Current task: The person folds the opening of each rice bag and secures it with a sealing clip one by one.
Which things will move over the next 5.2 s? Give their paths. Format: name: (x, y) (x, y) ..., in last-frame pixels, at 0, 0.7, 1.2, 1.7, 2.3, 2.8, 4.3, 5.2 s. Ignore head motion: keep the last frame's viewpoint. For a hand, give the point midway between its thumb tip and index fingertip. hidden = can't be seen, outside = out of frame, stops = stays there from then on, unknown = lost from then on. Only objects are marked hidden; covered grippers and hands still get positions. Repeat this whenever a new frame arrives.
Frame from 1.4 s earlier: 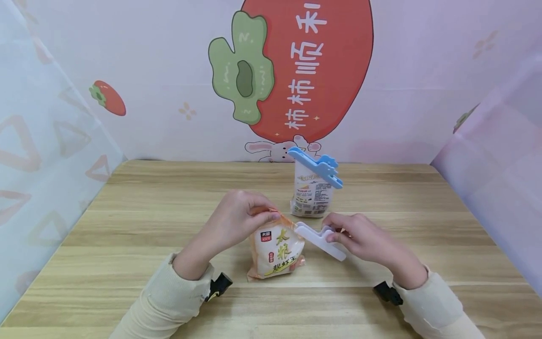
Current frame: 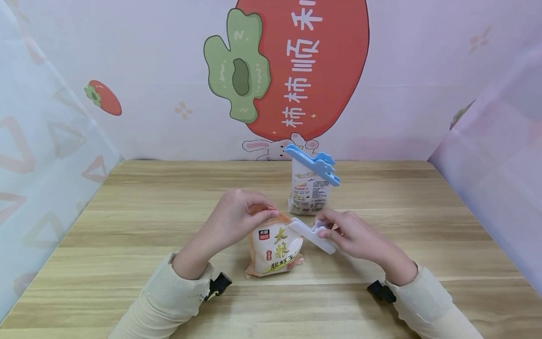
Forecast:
white sealing clip: (313, 234) (309, 232) (307, 231) (304, 229) (302, 229) (300, 227) (297, 226) (294, 226)
left hand: (277, 217) (279, 216) (279, 215) (279, 216) (279, 216) (278, 214) (266, 224) (267, 218)
right hand: (317, 231) (312, 229) (311, 229) (309, 228) (308, 229) (305, 226) (301, 223) (298, 224)

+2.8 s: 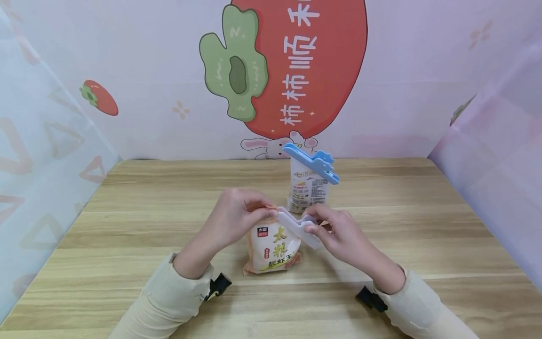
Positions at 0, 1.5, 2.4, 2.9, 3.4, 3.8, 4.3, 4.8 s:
white sealing clip: (299, 227) (296, 225) (292, 225) (291, 226) (285, 224) (282, 220) stops
left hand: (276, 214) (265, 224) (265, 218) (262, 226) (259, 229) (261, 229) (261, 228) (258, 232)
right hand: (304, 226) (299, 223) (297, 223) (295, 222) (290, 218) (288, 216) (285, 213) (294, 233)

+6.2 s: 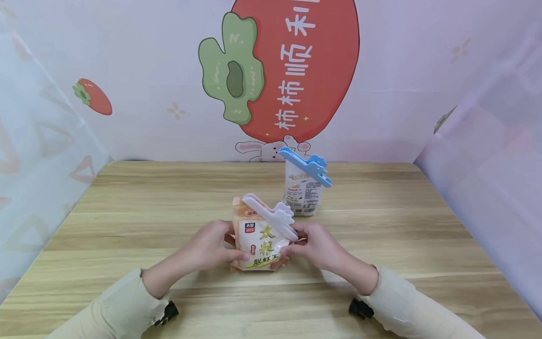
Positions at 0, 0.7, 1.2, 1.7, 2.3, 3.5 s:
orange and white rice bag: (259, 238) (252, 231) (244, 222) (238, 213) (232, 204) (230, 194)
white sealing clip: (272, 217) (263, 209) (256, 202) (249, 195) (242, 188) (240, 178)
left hand: (248, 251) (240, 244) (233, 235) (228, 227) (222, 216) (220, 204)
right hand: (282, 247) (272, 238) (265, 230) (258, 220) (251, 208) (249, 199)

